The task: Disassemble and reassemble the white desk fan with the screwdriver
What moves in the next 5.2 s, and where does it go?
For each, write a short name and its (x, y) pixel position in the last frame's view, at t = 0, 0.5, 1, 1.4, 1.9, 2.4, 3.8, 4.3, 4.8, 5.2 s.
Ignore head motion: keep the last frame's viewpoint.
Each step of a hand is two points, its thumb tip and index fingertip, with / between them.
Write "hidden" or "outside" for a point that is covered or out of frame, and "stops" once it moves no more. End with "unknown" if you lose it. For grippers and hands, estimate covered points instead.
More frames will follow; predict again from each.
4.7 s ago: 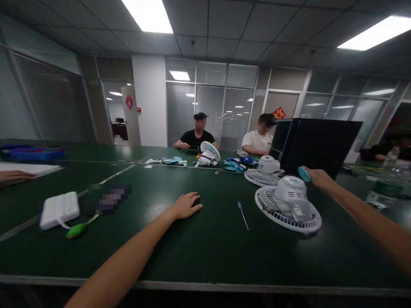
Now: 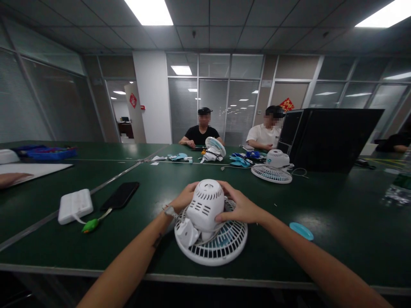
white desk fan: (209, 224) (214, 209) (213, 209) (215, 208) (215, 209) (219, 202) stops
tiny metal screw: (275, 204) (275, 204) (270, 204) (274, 207) (259, 191) (224, 157) hidden hidden hidden hidden
left hand: (209, 185)/(210, 184) (219, 190)/(212, 172) (218, 190)/(211, 173) (219, 190)/(212, 173) (219, 190)/(213, 173) (221, 184)/(216, 169) (231, 184)/(225, 170) stops
right hand: (216, 222)/(212, 184) (244, 187)/(246, 180) (268, 207)/(270, 205) (275, 210)/(274, 207) (256, 190)/(258, 190) (218, 163)/(221, 161) (224, 175)/(220, 177) (225, 177)/(221, 179) unknown

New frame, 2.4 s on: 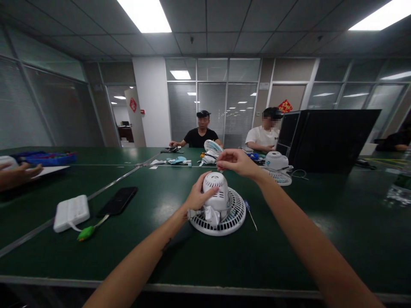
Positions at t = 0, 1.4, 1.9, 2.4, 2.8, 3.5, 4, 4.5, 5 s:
blue-handled screwdriver: (250, 214) (250, 214) (250, 214) (250, 214) (249, 212) (250, 170) (226, 156) (222, 159) (222, 159)
left hand: (218, 187)/(213, 173) (228, 188)/(222, 173) (228, 188)/(222, 174) (228, 188)/(221, 173) (228, 187)/(222, 173) (228, 188)/(220, 172) (223, 186)/(220, 179) stops
right hand: (214, 167)/(217, 164) (221, 178)/(217, 181) (222, 180)/(218, 182) unknown

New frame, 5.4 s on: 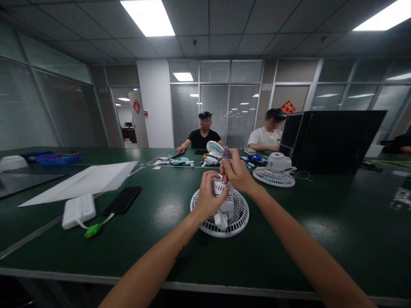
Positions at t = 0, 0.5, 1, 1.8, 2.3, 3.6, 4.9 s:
right hand: (220, 160)/(223, 158) (223, 157)/(227, 155) (222, 159)/(226, 157) (220, 161)/(224, 158) (222, 158)/(224, 146) (223, 159)/(228, 146) (225, 150)/(219, 148)

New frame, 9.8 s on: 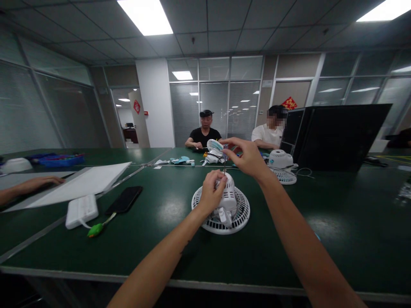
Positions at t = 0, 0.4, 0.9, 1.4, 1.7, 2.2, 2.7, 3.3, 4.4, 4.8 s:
round light blue cap: (318, 237) (318, 237) (318, 237) (318, 237) (318, 237) (318, 237) (318, 237) (318, 237) (215, 169) (217, 163)
blue-handled screwdriver: (228, 158) (228, 158) (231, 158) (231, 157) (233, 156) (257, 148) (257, 203) stops
left hand: (225, 178)/(225, 182) (225, 177)/(226, 183) (225, 177)/(228, 182) (225, 177)/(228, 182) (226, 178)/(229, 181) (226, 178)/(229, 183) (226, 178)/(228, 183) (226, 178)/(228, 182) (231, 185)/(221, 171) (232, 187)/(220, 168)
right hand: (222, 150)/(217, 144) (224, 150)/(217, 141) (222, 151)/(219, 142) (226, 151)/(225, 147) (224, 148)/(234, 149) (253, 139)/(255, 141) (247, 192)/(251, 193) (287, 218)/(285, 208) (222, 167)/(227, 165) (227, 168)/(234, 172)

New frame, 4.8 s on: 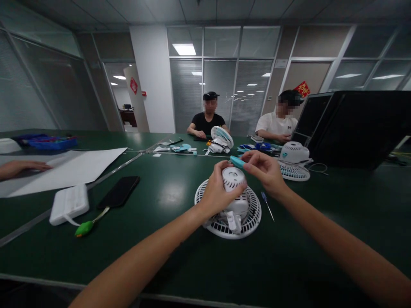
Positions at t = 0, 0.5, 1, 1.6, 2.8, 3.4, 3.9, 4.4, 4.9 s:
white desk fan: (229, 204) (229, 191) (228, 202) (230, 204) stops
round light blue cap: (238, 162) (236, 157) (244, 158) (244, 151) (236, 171) (239, 172) (234, 170) (238, 173) (238, 173)
left hand: (244, 185)/(230, 162) (239, 191)/(230, 165) (242, 189)/(232, 167) (242, 188)/(231, 166) (238, 176)/(239, 170) (237, 170)/(243, 170) (244, 173)/(246, 174) (239, 175)/(249, 167) (241, 173)/(253, 170)
right hand: (243, 165)/(249, 168) (242, 163)/(245, 164) (251, 160)/(256, 173) (245, 145)/(245, 156) (243, 159)/(240, 170) (233, 190)/(237, 169) stops

